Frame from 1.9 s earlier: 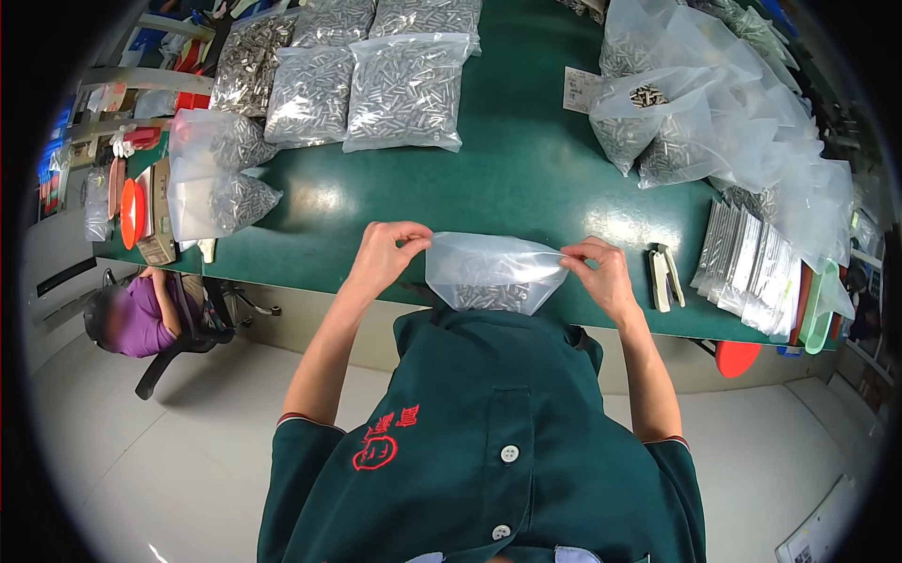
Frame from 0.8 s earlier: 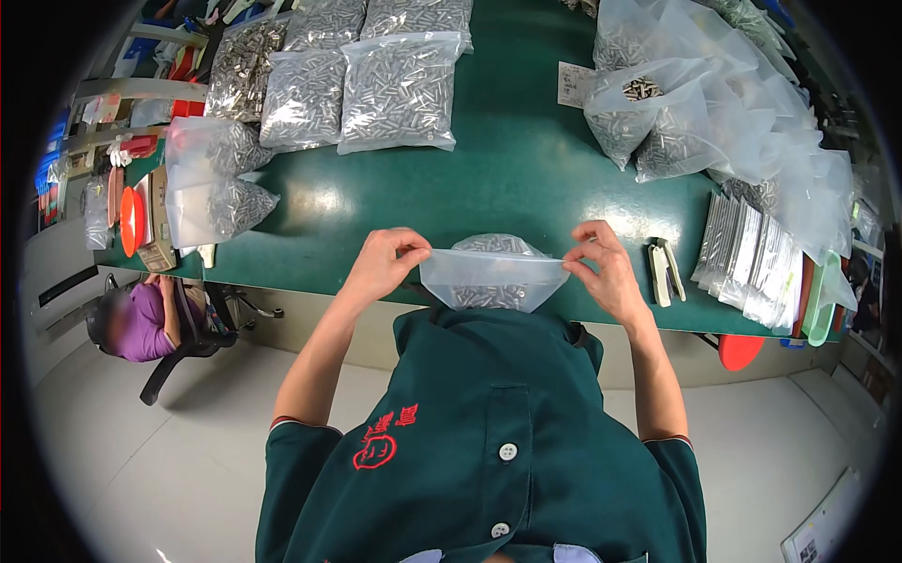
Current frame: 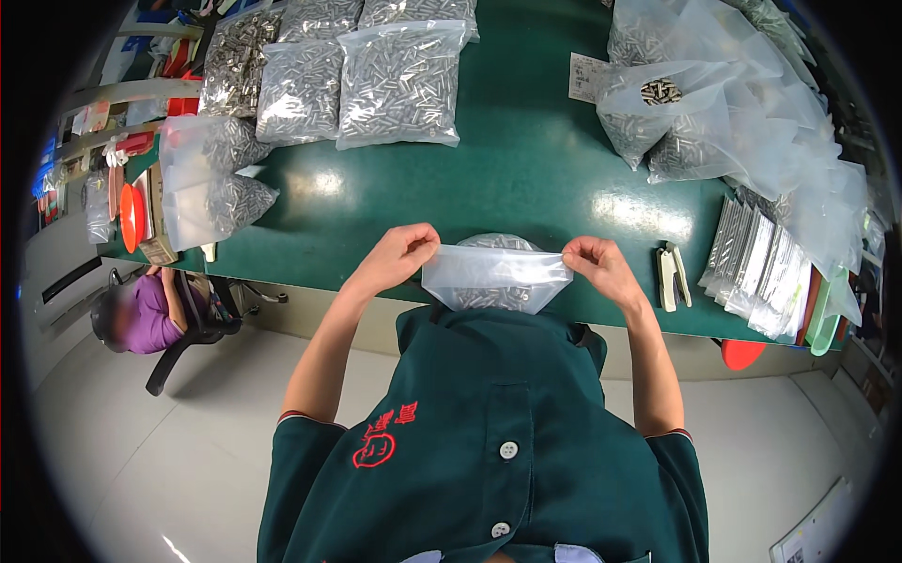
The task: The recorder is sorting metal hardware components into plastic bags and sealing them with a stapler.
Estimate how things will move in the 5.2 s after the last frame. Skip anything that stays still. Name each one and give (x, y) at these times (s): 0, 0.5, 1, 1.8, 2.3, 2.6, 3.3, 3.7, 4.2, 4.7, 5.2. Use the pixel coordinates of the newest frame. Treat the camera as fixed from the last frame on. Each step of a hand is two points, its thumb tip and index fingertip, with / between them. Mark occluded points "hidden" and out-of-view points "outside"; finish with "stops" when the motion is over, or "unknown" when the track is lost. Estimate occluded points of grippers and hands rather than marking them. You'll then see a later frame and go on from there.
left hand: (432, 247)/(430, 255) (471, 253)/(468, 248) (469, 255)/(473, 247) (488, 277)/(470, 270) (486, 282)/(468, 269) (467, 293)/(468, 267) (435, 272)/(432, 271) (439, 267)/(439, 263) (489, 268)/(478, 263) (496, 263)/(490, 261) (492, 254)/(482, 257)
right hand: (561, 259)/(561, 262) (564, 258)/(565, 259) (557, 259)/(556, 265) (562, 290)/(554, 278) (569, 285)/(567, 277) (566, 280)/(567, 278) (562, 275)/(562, 279) (555, 270)/(555, 279) (563, 271)/(563, 281) (555, 265)/(554, 272) (507, 236)/(530, 245)

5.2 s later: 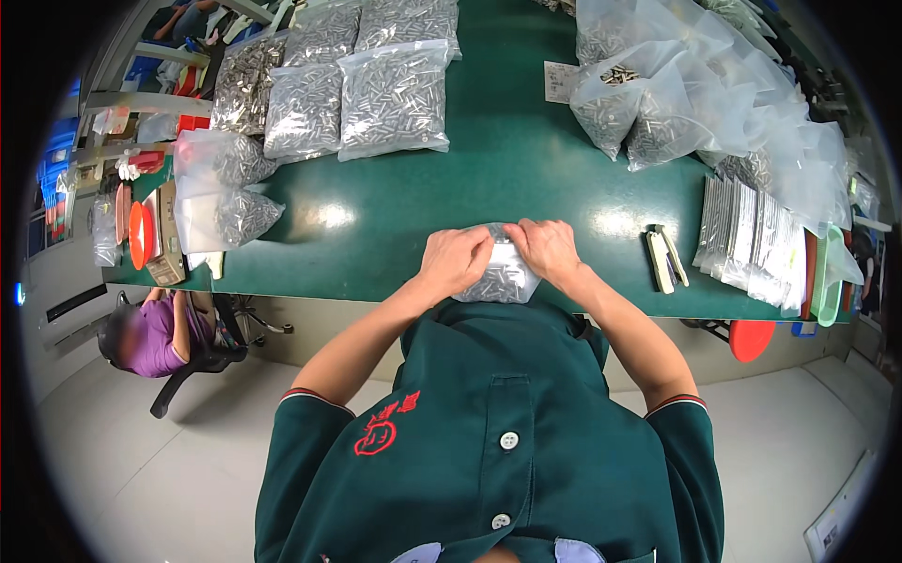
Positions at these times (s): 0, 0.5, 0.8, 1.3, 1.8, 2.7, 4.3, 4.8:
cream stapler: (664, 258) (664, 258) (664, 258) (663, 250) (653, 219) (567, 216) (538, 213) (535, 215)
left hand: (486, 247)/(478, 251) (505, 250)/(492, 247) (508, 253)/(502, 251) (516, 255)/(513, 250) (517, 254)/(515, 250) (522, 252)/(522, 247) (506, 251)/(506, 232) (505, 251)/(502, 225)
right hand: (500, 230)/(522, 239) (511, 221)/(531, 235) (509, 219)/(526, 234) (636, 249)/(676, 228) (676, 208)/(656, 200) (556, 207)/(561, 201) (526, 191)/(531, 199) (524, 192)/(528, 203)

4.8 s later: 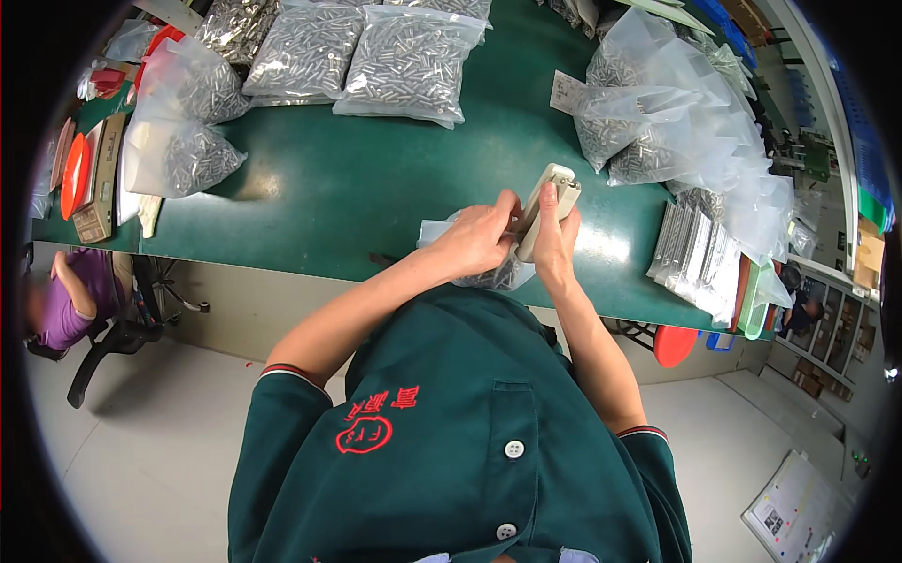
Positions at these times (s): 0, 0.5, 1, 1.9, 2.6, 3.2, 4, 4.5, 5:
cream stapler: (545, 208) (539, 204) (503, 196) (494, 195) (492, 192) (446, 191) (440, 187) (452, 179) (618, 230)
left hand: (503, 239)/(506, 213) (485, 236)/(487, 214) (462, 236)/(462, 229) (451, 229)/(462, 206) (431, 230)/(430, 224) (426, 229)/(419, 227) (435, 245)/(430, 221) (433, 246)/(425, 215) (424, 226)/(427, 233)
right hand: (538, 185)/(530, 196) (526, 179)/(524, 192) (498, 170)/(495, 181) (492, 176)/(489, 189) (493, 169)/(487, 187) (451, 165)/(451, 177) (449, 162)/(444, 178) (466, 148)/(453, 161) (594, 229)/(620, 229)

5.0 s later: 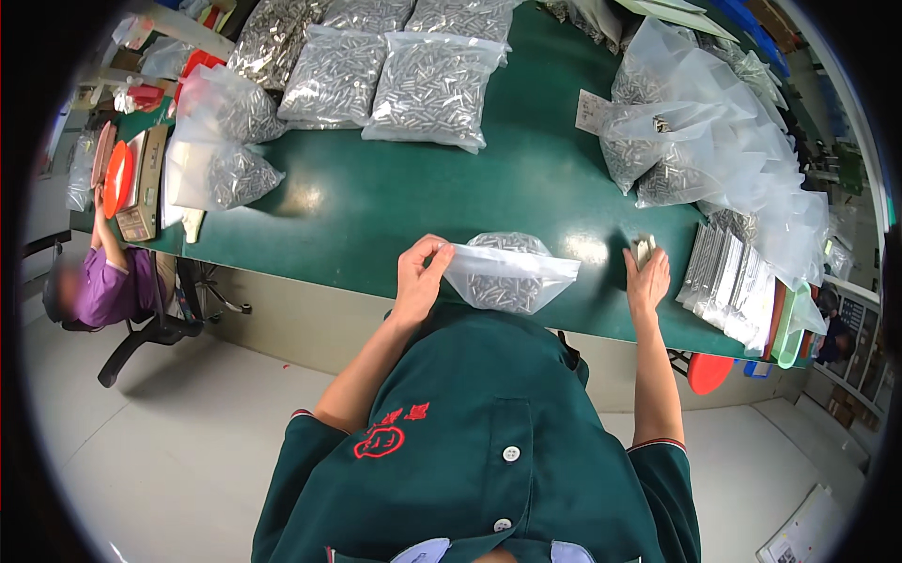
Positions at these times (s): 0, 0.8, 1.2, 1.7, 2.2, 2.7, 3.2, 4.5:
clear plastic bag of metal pins: (507, 273) (502, 214) (504, 243) (510, 234) (509, 233) (506, 230) (559, 114) (552, 35)
left hand: (446, 250)/(449, 257) (473, 213)/(448, 220) (489, 259)/(468, 244) (488, 253)/(457, 243) (490, 233)/(466, 229) (481, 253)/(461, 255) (518, 124)/(498, 128) (548, 70)/(536, 30)
right hand: (622, 253)/(648, 252) (508, 229)/(527, 223) (518, 251)/(522, 250) (530, 238)/(546, 244) (532, 224)/(542, 232) (521, 237)/(543, 236) (578, 115)/(587, 125) (572, 49)/(576, 49)

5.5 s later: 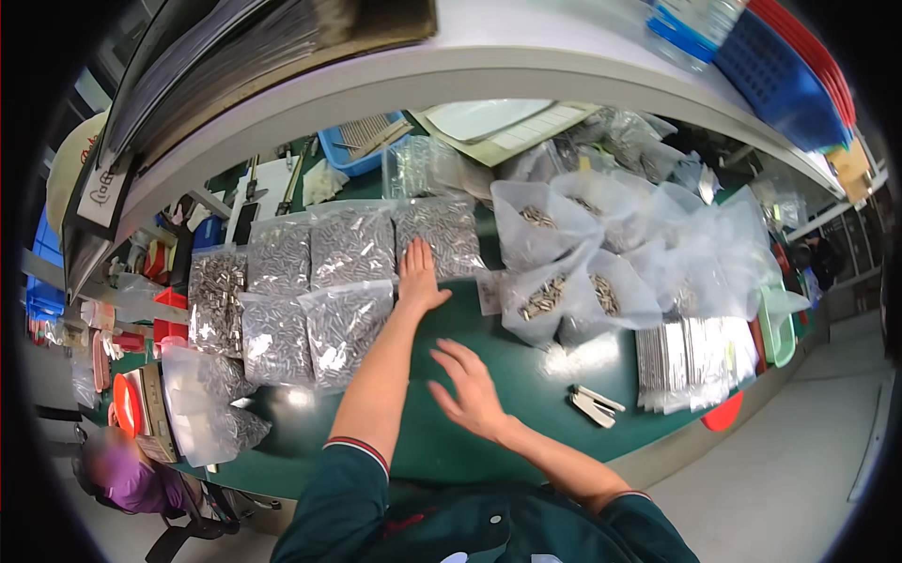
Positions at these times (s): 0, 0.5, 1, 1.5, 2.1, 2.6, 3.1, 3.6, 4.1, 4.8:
clear plastic bag of metal pins: (541, 301) (541, 301) (542, 299) (497, 404) (455, 452) (455, 449) (464, 448) (440, 445) (435, 438) (440, 446)
small white paper label: (489, 293) (489, 293) (489, 293) (489, 293) (489, 293) (503, 290) (510, 282) (508, 367) (691, 441) (708, 408)
left hand: (444, 294)/(418, 245) (490, 306)/(479, 305) (536, 259)/(530, 250) (437, 400)/(432, 408) (405, 454)/(405, 460) (407, 450)/(408, 454) (420, 448)/(418, 452) (395, 443)/(393, 449) (388, 433)/(384, 441) (395, 444)/(392, 451)
right hand: (430, 383)/(435, 354) (551, 365)/(563, 327) (549, 321)/(547, 322) (548, 426)/(554, 427) (479, 342)/(497, 307) (502, 300)/(532, 296) (528, 291)/(532, 294) (534, 371)/(535, 376) (682, 452)/(679, 452) (667, 421)/(673, 415)

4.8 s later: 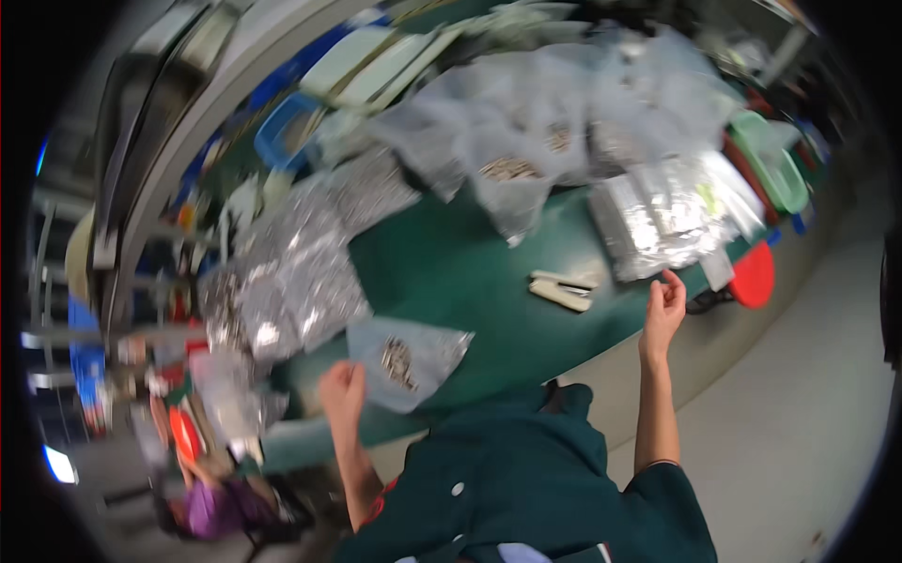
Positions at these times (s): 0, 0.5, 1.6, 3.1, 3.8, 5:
clear plastic bag of metal pins: (402, 362) (397, 357) (400, 353) (409, 383) (405, 384) (413, 403)
left hand: (356, 366)/(358, 375) (372, 383)/(360, 355) (373, 364)/(375, 357) (354, 408)/(363, 405) (368, 417)/(366, 407) (391, 436)/(384, 420)
right hand: (649, 286)/(657, 278) (432, 372)/(416, 340) (421, 346)/(422, 328) (460, 360)/(466, 364) (460, 394)/(448, 372) (476, 413)/(458, 386)

